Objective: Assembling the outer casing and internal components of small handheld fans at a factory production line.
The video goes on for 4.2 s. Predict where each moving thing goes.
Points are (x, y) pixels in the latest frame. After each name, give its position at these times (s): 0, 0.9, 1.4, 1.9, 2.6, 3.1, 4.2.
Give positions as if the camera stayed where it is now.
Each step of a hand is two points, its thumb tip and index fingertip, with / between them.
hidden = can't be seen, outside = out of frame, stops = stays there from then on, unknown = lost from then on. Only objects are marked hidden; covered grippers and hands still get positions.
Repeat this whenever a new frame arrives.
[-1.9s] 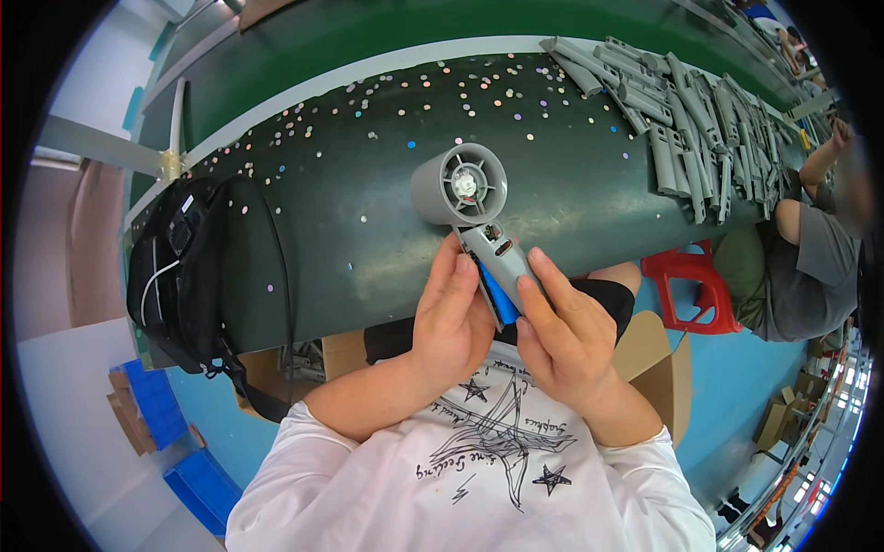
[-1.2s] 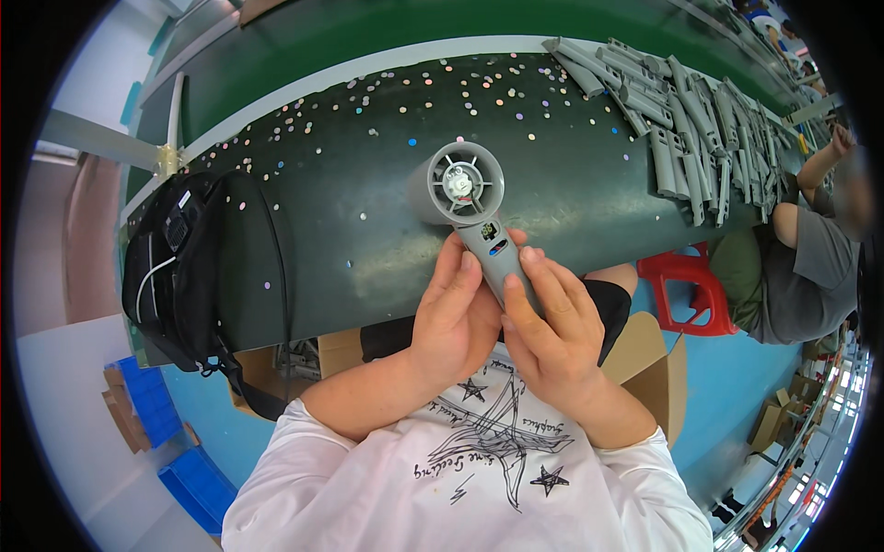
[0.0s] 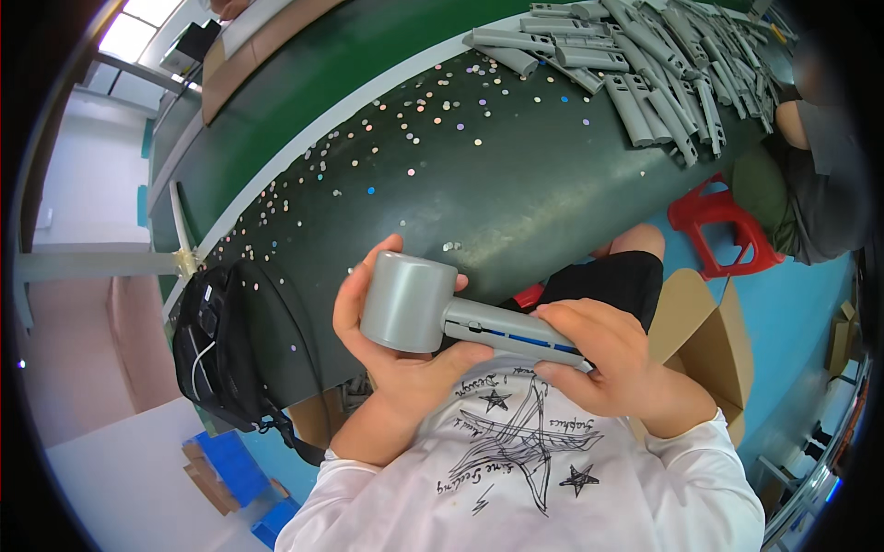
grey handheld fan body: (449, 316) (449, 323) (470, 302) (487, 307) (484, 310) (476, 291) (490, 294)
grey fan handle cover: (514, 346) (514, 355) (523, 333) (540, 341) (539, 338) (530, 323) (546, 323)
left hand: (495, 361)/(348, 263) (488, 357)/(345, 276) (501, 353)/(376, 252) (515, 346)/(421, 252) (523, 345)/(426, 261) (515, 328)/(414, 246) (525, 325)/(424, 247)
right hand: (538, 367)/(545, 312) (538, 375)/(542, 321) (541, 359)/(544, 307) (541, 363)/(553, 314) (548, 362)/(554, 319) (538, 354)/(548, 302) (564, 343)/(571, 317)

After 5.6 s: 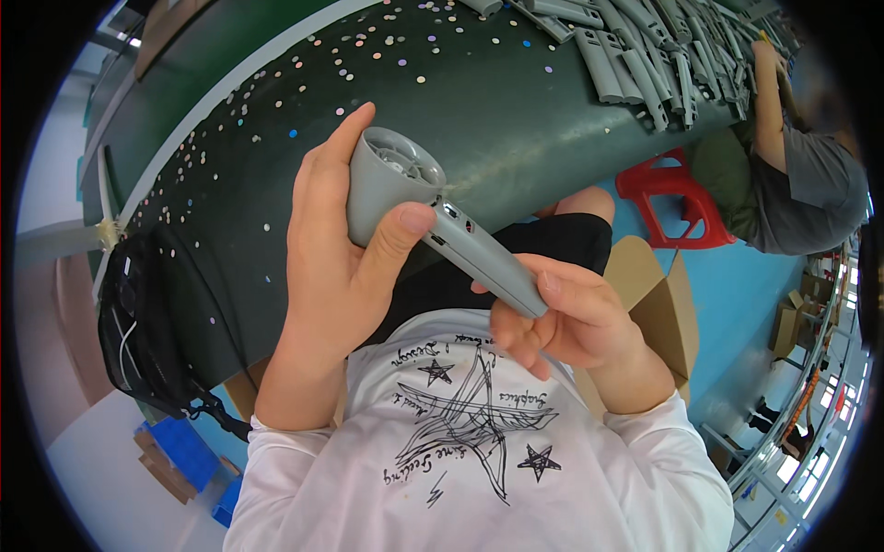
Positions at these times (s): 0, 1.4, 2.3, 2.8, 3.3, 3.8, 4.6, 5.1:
grey handheld fan body: (425, 214) (461, 197) (452, 245) (441, 265) (416, 270) (424, 250) (473, 366) (414, 217)
grey fan handle cover: (490, 253) (515, 247) (514, 288) (496, 310) (485, 319) (481, 290) (468, 266) (461, 253)
left hand: (432, 202)/(368, 119) (421, 187)/(399, 113) (505, 320)/(390, 140) (492, 316)/(368, 197) (477, 345)/(291, 190) (474, 292)/(341, 192) (475, 301)/(484, 285) (440, 292)/(327, 165)
right hand: (547, 267)/(480, 277) (565, 249)/(498, 277) (535, 315)/(506, 283) (493, 328)/(493, 288) (487, 338)/(511, 267) (480, 311)/(505, 259) (419, 268)/(385, 243) (456, 279)/(451, 214)

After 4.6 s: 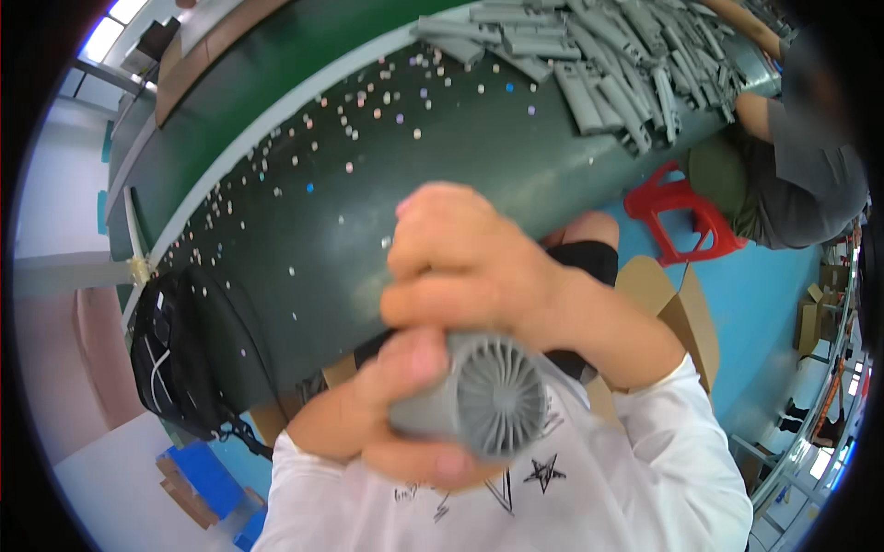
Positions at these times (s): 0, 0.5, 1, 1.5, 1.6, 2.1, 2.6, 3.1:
grey handheld fan body: (470, 379) (416, 257) (440, 263) (426, 260) (429, 258) (461, 241) (479, 117) (278, 8)
grey fan handle cover: (468, 296) (462, 285) (480, 301) (463, 299) (465, 300) (517, 276) (521, 181) (301, 13)
left hand: (472, 325)/(473, 309) (439, 317)/(342, 218) (467, 291)/(387, 222) (435, 290)/(376, 212) (433, 289)/(378, 208) (429, 264)/(401, 196) (404, 171)/(392, 131) (556, 208)/(548, 207)
right hand: (424, 299)/(392, 279) (459, 308)/(452, 251) (467, 314)/(480, 266) (478, 320)/(472, 286) (483, 320)/(476, 271) (536, 264)/(485, 248) (530, 153)/(492, 138) (292, 0)/(296, 11)

